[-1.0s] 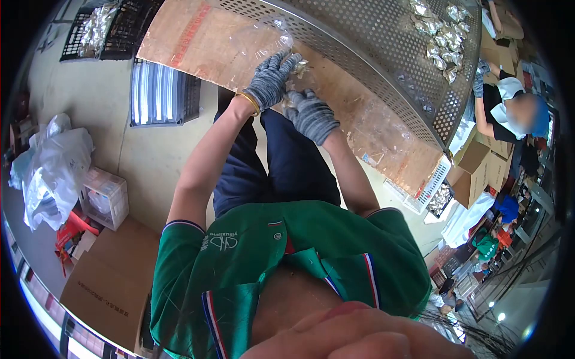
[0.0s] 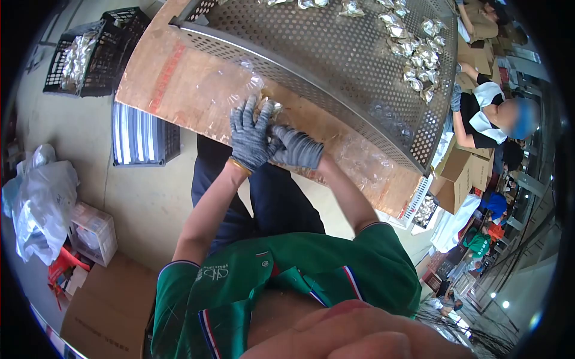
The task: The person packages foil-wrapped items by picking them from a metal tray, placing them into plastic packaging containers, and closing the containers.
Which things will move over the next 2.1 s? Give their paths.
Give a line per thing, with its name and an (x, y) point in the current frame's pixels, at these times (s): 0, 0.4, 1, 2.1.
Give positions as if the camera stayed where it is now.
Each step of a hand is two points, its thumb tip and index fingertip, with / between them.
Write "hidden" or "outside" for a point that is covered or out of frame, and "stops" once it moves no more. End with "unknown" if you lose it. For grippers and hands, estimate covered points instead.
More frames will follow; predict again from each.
foil-wrapped item: (350, 9) (348, 5) (342, 21) (277, 134)
right hand: (269, 151)/(268, 134) (334, 9)/(346, 2) (339, 28)/(347, 16) (281, 132)/(273, 121)

